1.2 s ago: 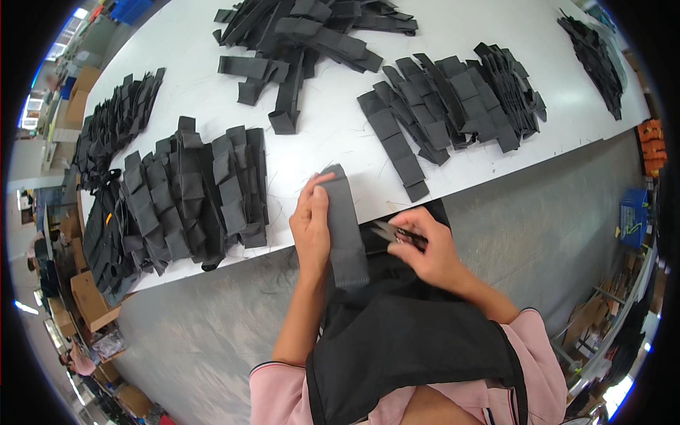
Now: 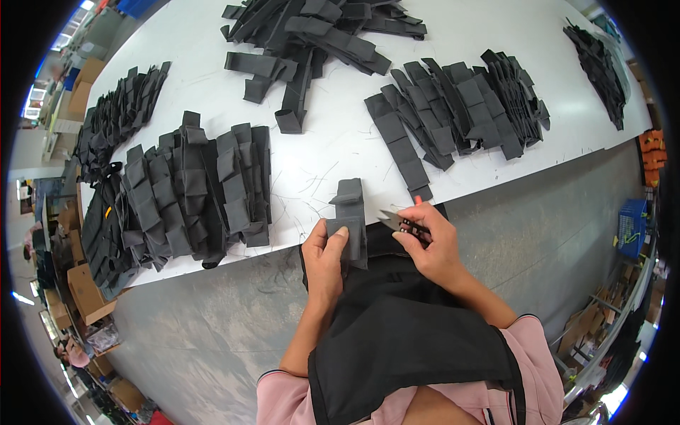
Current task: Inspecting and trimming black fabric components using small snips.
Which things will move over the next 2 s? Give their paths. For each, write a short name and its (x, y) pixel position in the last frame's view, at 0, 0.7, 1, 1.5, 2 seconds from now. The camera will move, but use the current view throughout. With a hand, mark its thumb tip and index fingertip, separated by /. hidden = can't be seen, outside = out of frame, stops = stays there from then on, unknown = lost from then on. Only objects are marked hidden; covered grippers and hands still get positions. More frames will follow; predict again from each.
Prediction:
black fabric strip with loops: (350, 223) (354, 227) (354, 228) (358, 240) (364, 191)
small black thread snips: (407, 225) (392, 233) (382, 232) (374, 249) (393, 187)
left hand: (343, 228)/(347, 223) (356, 232)/(356, 235) (357, 235)/(356, 239) (345, 234)/(343, 239) (371, 209)/(371, 201)
right hand: (395, 232)/(402, 213) (389, 236)/(392, 222) (385, 237)/(385, 223) (376, 253)/(367, 233) (381, 193)/(387, 191)

